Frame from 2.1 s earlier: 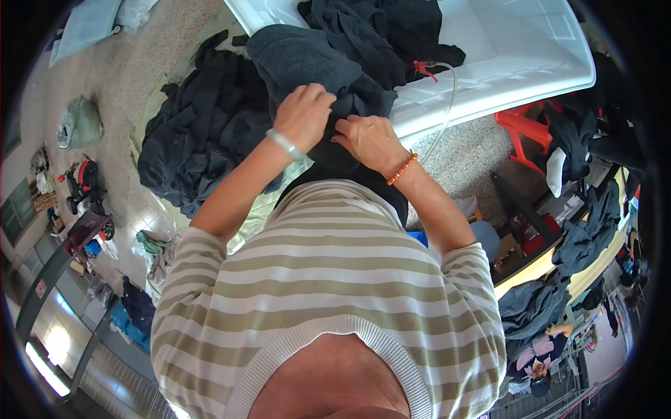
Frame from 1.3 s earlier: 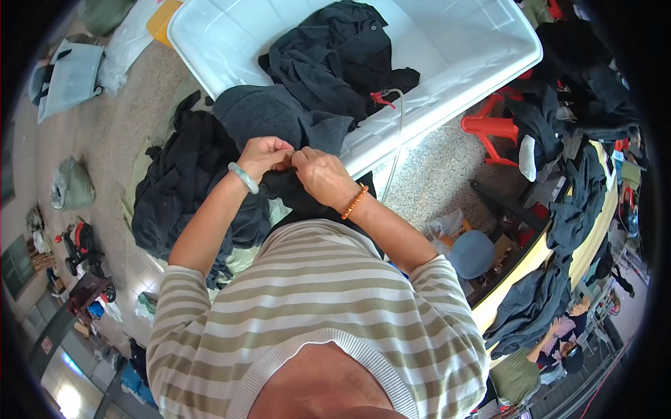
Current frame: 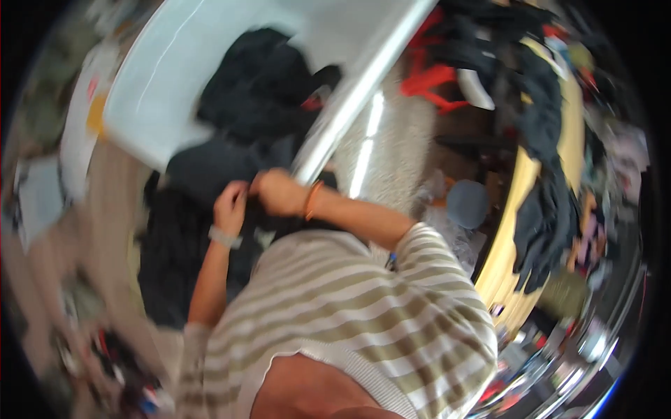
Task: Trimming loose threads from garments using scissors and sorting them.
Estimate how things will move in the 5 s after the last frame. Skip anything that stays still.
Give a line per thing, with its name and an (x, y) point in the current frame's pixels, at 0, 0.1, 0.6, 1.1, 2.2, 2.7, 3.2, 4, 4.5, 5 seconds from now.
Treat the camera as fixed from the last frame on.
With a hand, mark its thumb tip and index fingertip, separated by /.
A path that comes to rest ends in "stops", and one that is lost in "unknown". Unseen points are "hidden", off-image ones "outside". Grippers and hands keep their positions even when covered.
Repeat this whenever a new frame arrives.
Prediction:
dark buttoned garment: (233, 176) (239, 172) (244, 175) (238, 176) (238, 171) (238, 171) (200, 236) (171, 242) (171, 242) hidden
dark buttoned garment: (252, 89) (252, 89) (252, 89) (252, 89) (252, 89) (252, 89) (252, 89) (255, 119) (207, 143) (169, 209)
left hand: (243, 191)/(245, 187) (244, 195)/(246, 190) (260, 187)/(252, 173) (237, 174)/(238, 170) (272, 189)/(265, 178) (268, 194)/(265, 181) (149, 322)/(146, 319) (207, 260)/(198, 248) (188, 153)/(206, 141) (102, 244)/(109, 224)
right hand: (266, 201)/(259, 199) (261, 203)/(260, 199) (289, 201)/(289, 198) (268, 185)/(263, 181) (276, 183)/(269, 169) (273, 191)/(269, 189) (210, 192)/(202, 191) (264, 132)/(271, 118) (202, 194)/(199, 183) (228, 263)/(221, 256)

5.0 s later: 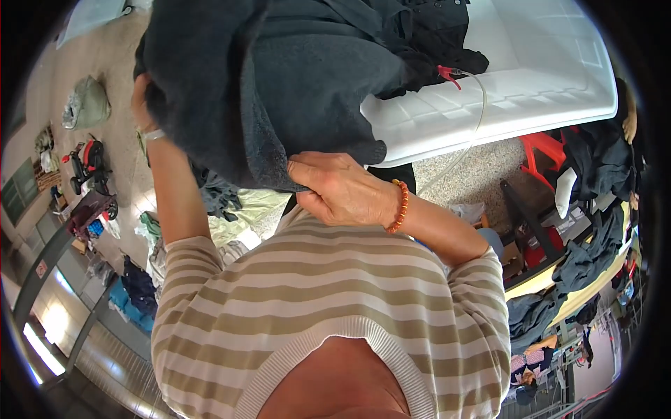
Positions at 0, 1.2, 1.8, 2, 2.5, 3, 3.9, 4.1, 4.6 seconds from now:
dark buttoned garment: (267, 89) (290, 82) (314, 63) (322, 59) (320, 42) (320, 42) (310, 63) (316, 49) (320, 61)
red air blow gun with hose: (447, 72) (447, 72) (447, 72) (447, 72) (438, 67) (411, 46) (400, 26) (408, 26) (395, 24)
left hand: (142, 78)/(163, 57) (180, 125)/(167, 113) (302, 31)/(298, 10) (305, 32)/(302, 11) (411, 51)/(403, 63) (417, 24)/(410, 23) (319, 39)/(310, 20) (319, 39)/(309, 18) (273, 53)/(256, 38)
right hand: (300, 196)/(297, 182) (428, 114)/(418, 95) (453, 69)/(462, 51) (456, 76)/(469, 77) (460, 70)/(462, 73) (447, 56)/(447, 20) (407, 34)/(419, 41) (416, 31)/(425, 39) (404, 39)/(406, 29)

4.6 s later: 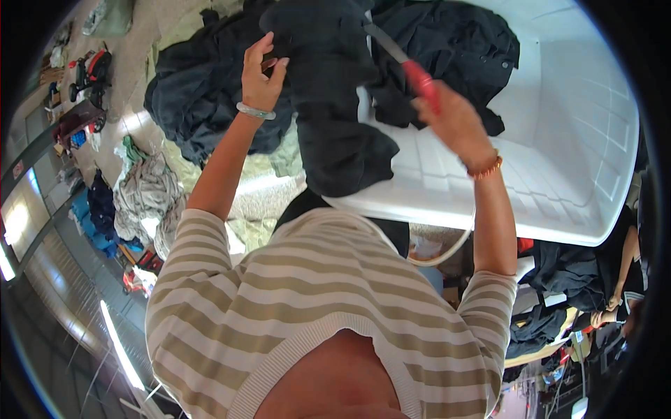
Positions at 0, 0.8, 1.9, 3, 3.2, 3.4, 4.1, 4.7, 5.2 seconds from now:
dark buttoned garment: (327, 94) (316, 120) (246, 155) (282, 92) (290, 87) (288, 82) (303, 73) (301, 69) (339, 61)
red air blow gun with hose: (421, 82) (435, 125) stops
left hand: (288, 63)/(277, 42) (294, 118)/(298, 107) (267, 120)/(273, 118) (298, 53)/(297, 39) (313, 29)/(305, 21) (316, 38)/(315, 35) (287, 59)/(295, 50) (261, 61)/(264, 56) (333, 50)/(339, 44)
right hand: (420, 104)/(430, 91) (352, 134)/(353, 110) (335, 127)/(328, 99) (314, 80)/(315, 72) (318, 55)/(320, 49) (312, 52)/(312, 43) (300, 64)/(305, 56) (318, 81)/(323, 74) (332, 80)/(336, 82)

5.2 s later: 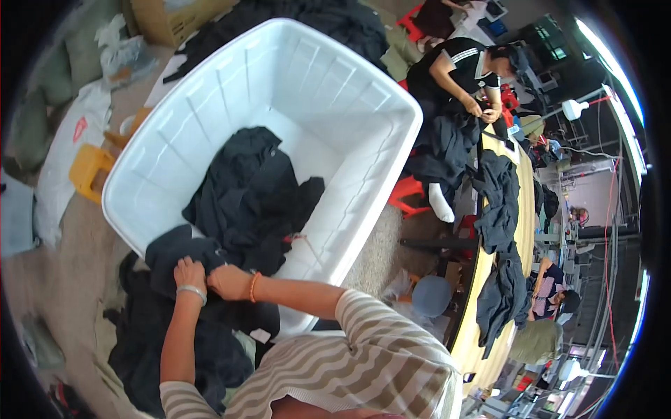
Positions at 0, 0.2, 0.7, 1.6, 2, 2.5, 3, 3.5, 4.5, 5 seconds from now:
dark buttoned garment: (204, 278) (201, 275) (200, 284) (200, 283) (199, 283) (197, 288) (210, 290) (217, 284) (222, 283) (214, 279)
left hand: (197, 274)/(195, 268) (195, 275)/(192, 267) (190, 278)/(191, 277) (198, 287)/(199, 287) (194, 297)/(196, 292) (196, 306)/(198, 302) (211, 289)/(209, 284) (223, 266)/(213, 259) (213, 273)/(213, 265) (213, 275)/(214, 273)
right hand: (214, 290)/(217, 288) (212, 292)/(211, 287) (203, 287)/(202, 279) (207, 291)/(207, 283) (210, 298)/(209, 293) (212, 309)/(213, 306) (244, 299)/(246, 292) (246, 287)/(243, 285) (228, 286)/(225, 280) (225, 287)/(222, 276)

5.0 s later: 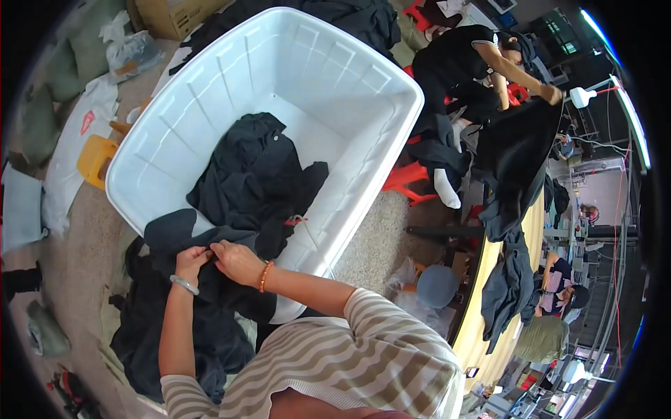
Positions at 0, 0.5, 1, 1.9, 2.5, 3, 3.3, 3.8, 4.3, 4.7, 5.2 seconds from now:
dark buttoned garment: (210, 257) (205, 264) (215, 274) (212, 273) (226, 277) (224, 277) (226, 276) (220, 264) (218, 264) (213, 280) (200, 318)
left hand: (209, 253)/(210, 252) (208, 265)/(208, 259) (212, 263)/(212, 261) (242, 259)/(239, 255) (246, 251)/(248, 247) (241, 259)/(244, 255) (242, 255)/(245, 255) (251, 253)/(249, 253) (252, 271)/(246, 265) (239, 304)/(234, 295) (212, 359)/(212, 352)
right hand: (218, 264)/(216, 252) (222, 271)/(221, 264) (226, 269)/(222, 265) (263, 284)/(263, 278) (253, 258)/(251, 254) (258, 265)/(252, 260) (259, 264)/(252, 261) (263, 260)/(252, 251) (258, 271)/(250, 261) (242, 302)/(233, 302) (218, 354)/(210, 356)

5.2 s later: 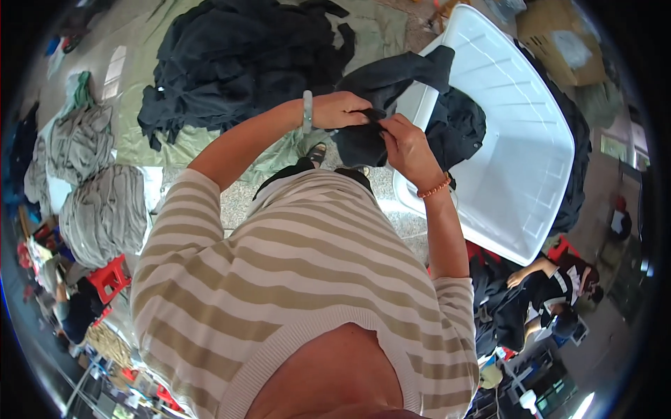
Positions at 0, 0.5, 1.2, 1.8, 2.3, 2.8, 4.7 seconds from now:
dark buttoned garment: (372, 100) (319, 78) (331, 53) (331, 53) (331, 53) hidden hidden
dark buttoned garment: (456, 128) (456, 128) (456, 128) (431, 131) (443, 135) (450, 109) (432, 160)
red air blow gun with hose: (423, 173) (423, 173) (423, 173) (408, 170) (420, 167) (497, 165) (509, 220)
left hand: (366, 122)/(365, 120) (236, 34)/(225, 28) outside (389, 143)/(397, 134) (417, 141)/(413, 137) (395, 58)/(404, 28) (433, 131)/(440, 127)
right hand: (386, 134)/(381, 123) (368, 123)/(368, 116) (448, 173)/(449, 176) (406, 169)/(407, 172) (417, 168)/(420, 171) (484, 166)/(479, 178) (481, 227)/(490, 226)

